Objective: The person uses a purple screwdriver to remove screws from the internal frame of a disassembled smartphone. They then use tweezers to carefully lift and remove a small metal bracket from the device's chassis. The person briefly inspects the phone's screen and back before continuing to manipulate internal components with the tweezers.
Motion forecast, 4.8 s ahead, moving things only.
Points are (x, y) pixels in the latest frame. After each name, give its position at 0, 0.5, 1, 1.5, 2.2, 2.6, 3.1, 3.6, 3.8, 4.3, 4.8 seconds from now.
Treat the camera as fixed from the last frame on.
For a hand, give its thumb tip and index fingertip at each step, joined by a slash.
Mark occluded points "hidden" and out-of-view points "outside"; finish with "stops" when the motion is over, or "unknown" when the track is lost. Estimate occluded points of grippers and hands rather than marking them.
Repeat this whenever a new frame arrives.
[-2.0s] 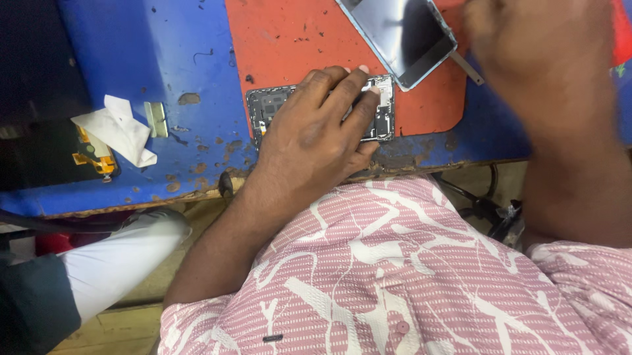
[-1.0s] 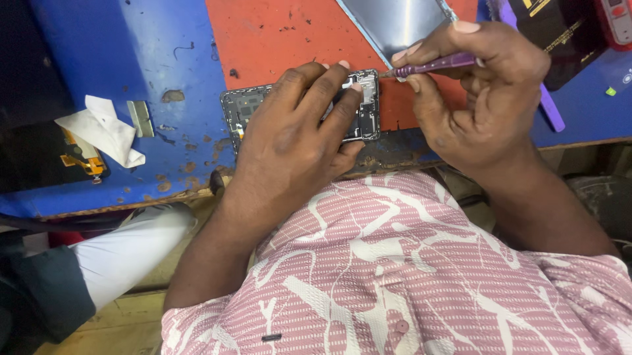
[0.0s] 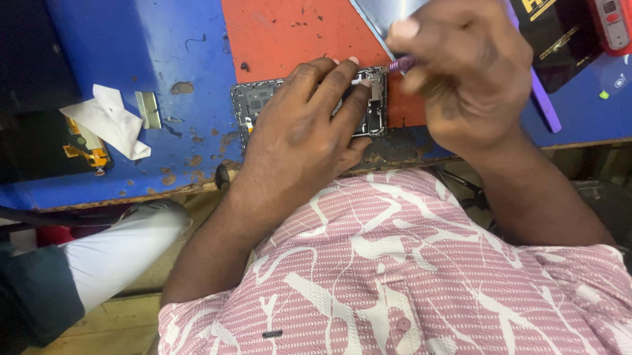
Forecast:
opened smartphone: (309, 106) (309, 111) (291, 116) (291, 116) (291, 116) (291, 116) (301, 112) (302, 114) (302, 114) (302, 114) (312, 120)
purple screwdriver: (405, 64) (403, 71) (459, 75) (475, 78) stops
small metal bracket with black flap: (374, 100) (374, 100) (374, 100) (374, 100) (374, 100) (374, 100) (365, 104) (308, 98) (243, 35) (240, 25) (240, 25)
left hand: (357, 148)/(364, 87) (360, 156)/(363, 93) (368, 81)/(368, 65) (362, 71)/(364, 61) (244, 19)/(251, 9) (322, 96)/(312, 48) (368, 149)/(367, 73) (299, 99)/(292, 90) (239, 21)/(223, 16) (312, 169)/(294, 77) (318, 156)/(330, 106)
right hand: (406, 56)/(404, 35) (400, 76)/(405, 46) (453, 79)/(499, 35) (457, 82)/(506, 42) (441, 95)/(416, 69) (409, 139)/(384, 87) (423, 130)/(377, 104) (446, 103)/(444, 90) (421, 111)/(421, 104) (405, 126)/(408, 117) (414, 87)/(417, 79)

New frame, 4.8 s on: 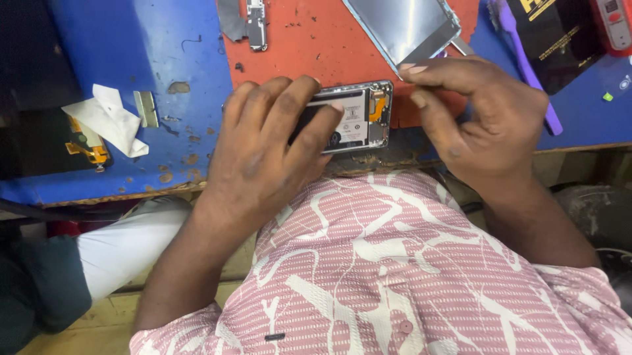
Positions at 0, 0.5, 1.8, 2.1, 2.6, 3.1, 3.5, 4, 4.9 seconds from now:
opened smartphone: (316, 119) (322, 126) (320, 75) (334, 51) (335, 53) (330, 65) (362, 77) (366, 77) (370, 72)
left hand: (321, 156)/(335, 106) (330, 167)/(340, 108) (339, 109)/outside (287, 99)/outside (271, 97)/outside (311, 107)/(229, 3) (307, 113)/(267, 9) (303, 116)/(268, 12) (295, 114)/(260, 43)
right hand: (419, 88)/(422, 80) (363, 158)/(375, 92) (374, 146)/(352, 78) (421, 72)/(332, 82) (422, 75)/(333, 84) (402, 117)/(345, 76) (429, 71)/(336, 80) (433, 71)/(334, 89) (443, 65)/(342, 87)

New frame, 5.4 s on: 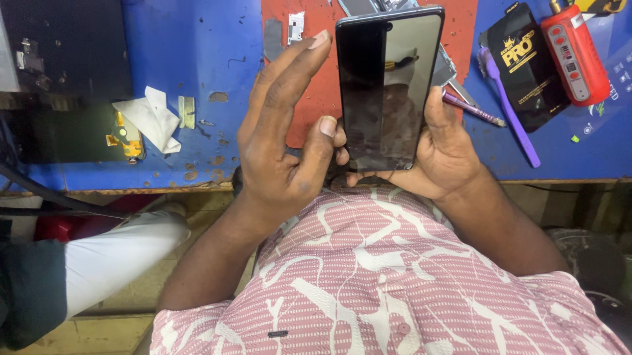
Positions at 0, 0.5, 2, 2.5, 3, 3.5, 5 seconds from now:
opened smartphone: (387, 89) (384, 90) (351, 115) (353, 113) (352, 115) (353, 115) (365, 102)
left hand: (319, 118)/(314, 55) (322, 112)/(308, 55) (277, 71)/(384, 46) (274, 66)/(386, 43) (274, 68)/(376, 41) (276, 69)/(373, 38) (352, 138)/(312, 35)
right hand: (444, 87)/(359, 105) (443, 89)/(354, 108) (400, 112)/(344, 86) (400, 113)/(337, 108) (401, 113)/(332, 135) (400, 115)/(332, 133) (429, 99)/(346, 98)

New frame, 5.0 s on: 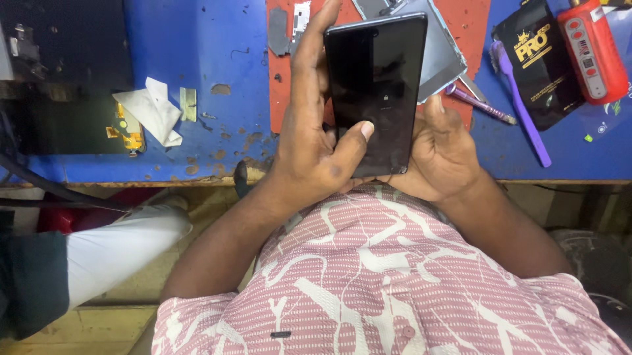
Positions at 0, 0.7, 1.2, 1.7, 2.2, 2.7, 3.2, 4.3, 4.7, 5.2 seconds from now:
opened smartphone: (374, 96) (372, 101) (368, 99) (370, 97) (370, 95) (368, 89) (314, 91) (335, 102) (328, 105) (317, 100)
left hand: (360, 133)/(320, 22) (363, 107)/(330, 32) (365, 116)/(325, 34) (356, 141)/(310, 29) (355, 137)/(312, 31) (356, 127)/(304, 23) (312, 133)/(301, 32) (335, 155)/(342, 55) (327, 147)/(343, 55) (320, 152)/(334, 59)
right hand: (442, 94)/(354, 90) (439, 98)/(350, 100) (438, 98)/(348, 98) (440, 95)/(349, 102) (440, 93)/(348, 104) (415, 128)/(363, 87) (406, 141)/(422, 80) (394, 149)/(394, 141) (398, 154)/(404, 148) (402, 132)/(401, 123)

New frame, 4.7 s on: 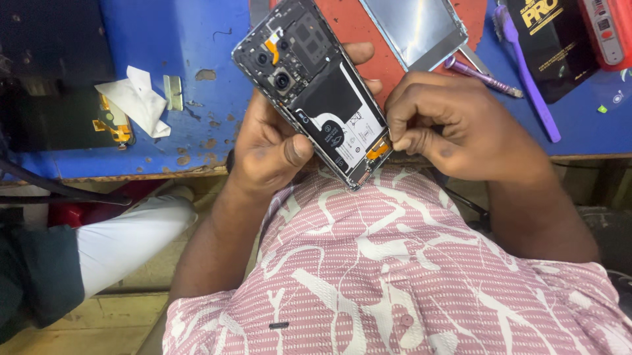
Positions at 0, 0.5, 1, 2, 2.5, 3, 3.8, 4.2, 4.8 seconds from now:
opened smartphone: (314, 94) (301, 89) (292, 85) (422, 50) (407, 87) (412, 108) (367, 104) (329, 100) (321, 101)
left hand: (307, 141)/(325, 38) (300, 146)/(314, 43) (300, 139)/(285, 29) (353, 65)/(425, 3) (367, 105)/(432, 26) (366, 117)/(421, 37) (389, 113)/(357, 96) (326, 111)/(300, 86) (301, 106)/(285, 99)
right hand: (394, 140)/(400, 134) (397, 117)/(396, 108) (360, 191)/(367, 105) (409, 86)/(516, 14) (411, 105)/(481, 78) (390, 123)/(476, 97) (368, 108)/(406, 101) (362, 122)/(370, 112) (356, 125)/(356, 116)

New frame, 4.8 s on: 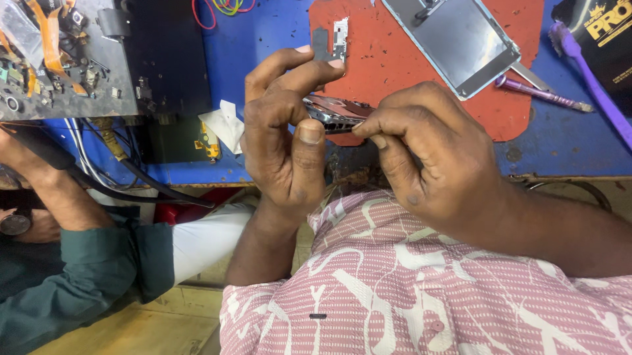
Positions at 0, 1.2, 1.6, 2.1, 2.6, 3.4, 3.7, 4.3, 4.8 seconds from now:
opened smartphone: (338, 114) (349, 104) (342, 107) (339, 105) (338, 106) (341, 103) (341, 101) (333, 102) (330, 100)
left hand: (316, 118)/(307, 113) (334, 94)/(297, 94) (337, 99)/(304, 100) (331, 102)/(299, 100) (329, 101)/(296, 96) (361, 102)/(302, 91) (359, 100)/(302, 89) (343, 100)/(285, 86) (328, 97)/(266, 80)
right hand: (372, 134)/(370, 127) (521, 72)/(523, 51) (388, 113)/(377, 105) (386, 123)/(378, 109) (396, 133)/(389, 120) (394, 132)/(395, 116) (395, 135)/(396, 116) (408, 132)/(404, 126) (399, 136)/(402, 124)

